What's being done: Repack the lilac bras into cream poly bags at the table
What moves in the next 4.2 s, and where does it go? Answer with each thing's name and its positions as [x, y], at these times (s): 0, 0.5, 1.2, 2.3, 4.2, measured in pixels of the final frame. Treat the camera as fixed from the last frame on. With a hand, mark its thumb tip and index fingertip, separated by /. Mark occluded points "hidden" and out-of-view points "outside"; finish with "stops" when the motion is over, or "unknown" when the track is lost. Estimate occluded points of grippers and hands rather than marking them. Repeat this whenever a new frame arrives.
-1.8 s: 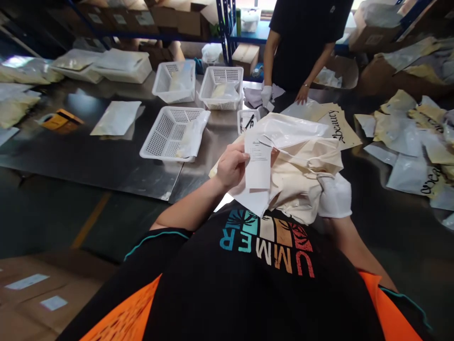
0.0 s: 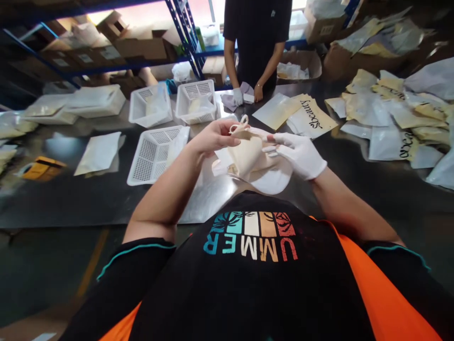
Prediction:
cream bra with paper tags: [245, 154] [229, 156] [241, 183] hidden hidden
cream poly bag with barcode label: [268, 172] [264, 168] [260, 183] [300, 221] outside
left hand: [242, 145]/[246, 131] [218, 138]/[223, 122] [242, 175]/[253, 151] [291, 191]/[279, 194] outside
right hand: [270, 148]/[266, 141] [291, 162]/[279, 150] [283, 156]/[281, 158] [378, 247]/[367, 244] outside

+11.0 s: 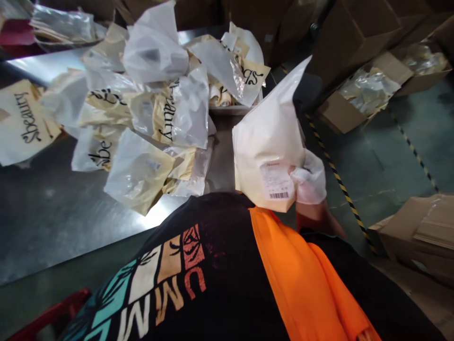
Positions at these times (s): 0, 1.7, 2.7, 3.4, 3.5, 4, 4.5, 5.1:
cream poly bag with barcode label: [270, 152] outside outside outside stops
right hand: [279, 165]/[285, 165] outside outside [10, 242]/[30, 226] [12, 248]/[35, 233] [21, 283]/[53, 259] outside outside

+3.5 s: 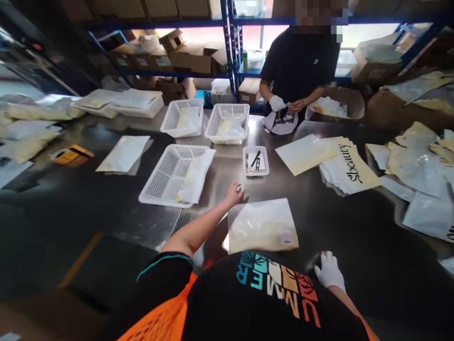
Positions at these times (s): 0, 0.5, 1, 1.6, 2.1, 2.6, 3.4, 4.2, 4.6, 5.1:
cream poly bag with barcode label: [262, 225] [262, 225] [262, 225] [262, 225] [262, 225] [262, 225] [259, 219] [255, 216] [258, 217] [259, 218]
black pen: [255, 158] [257, 157] [259, 184] [296, 243] [308, 253] [368, 225] [314, 235] [293, 232] [298, 232] [302, 230]
left hand: [243, 192]/[242, 187] [259, 169]/[257, 165] [256, 195]/[259, 190] [275, 242]/[273, 228] [282, 249]/[279, 245] [236, 237]/[238, 241] [233, 226]/[226, 221] [226, 220]/[223, 223] [230, 221]/[226, 226] [219, 216]/[221, 221]
right hand: [316, 263]/[318, 254] [313, 303]/[316, 287] [300, 254]/[298, 244] [283, 235]/[276, 227] [294, 250]/[282, 242] [351, 216]/[354, 212] [305, 228]/[301, 228] [285, 230]/[284, 227] [290, 231]/[289, 230] [293, 229]/[290, 227]

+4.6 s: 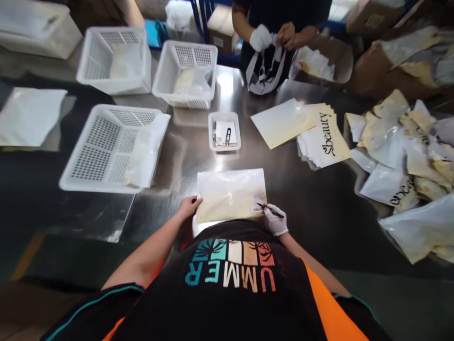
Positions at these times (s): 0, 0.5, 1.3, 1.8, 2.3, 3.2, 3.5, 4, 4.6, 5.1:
black pen: [270, 210] [274, 208] [274, 210] [289, 206] [298, 220] [300, 221] hidden hidden hidden hidden
left hand: [202, 199]/[199, 205] [190, 195]/[193, 199] [190, 196]/[189, 201] [189, 199]/[190, 201] [194, 226]/[187, 216] [202, 224]/[198, 215] outside unknown
right hand: [264, 207]/[263, 206] [266, 206]/[265, 203] [267, 206]/[265, 203] [286, 206]/[283, 200] [285, 230]/[288, 225] [286, 230]/[289, 225] [289, 231]/[293, 229] [291, 232]/[296, 230] stops

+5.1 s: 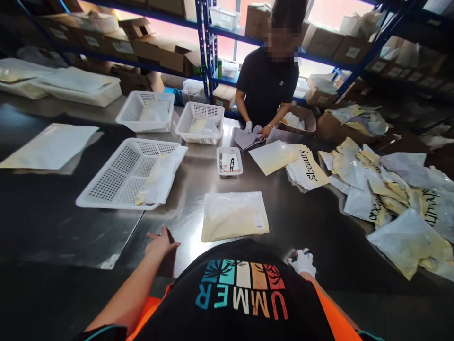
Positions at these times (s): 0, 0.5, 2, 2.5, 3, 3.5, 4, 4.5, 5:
cream poly bag with barcode label: [235, 216] [235, 216] [235, 216] [235, 216] [232, 211] [232, 208] stops
black pen: hidden hidden [296, 249] [279, 229] [267, 231] [265, 231] [262, 230] stops
left hand: [178, 239]/[162, 228] [179, 240]/[163, 226] [182, 236]/[168, 228] [206, 244]/[197, 223] [204, 249]/[196, 226] [201, 249]/[193, 227] stops
right hand: [290, 257]/[294, 256] [290, 257]/[295, 256] [291, 244]/[292, 248] [274, 224]/[270, 221] [262, 227]/[261, 226] [260, 228]/[258, 225] [258, 227]/[255, 224] stops

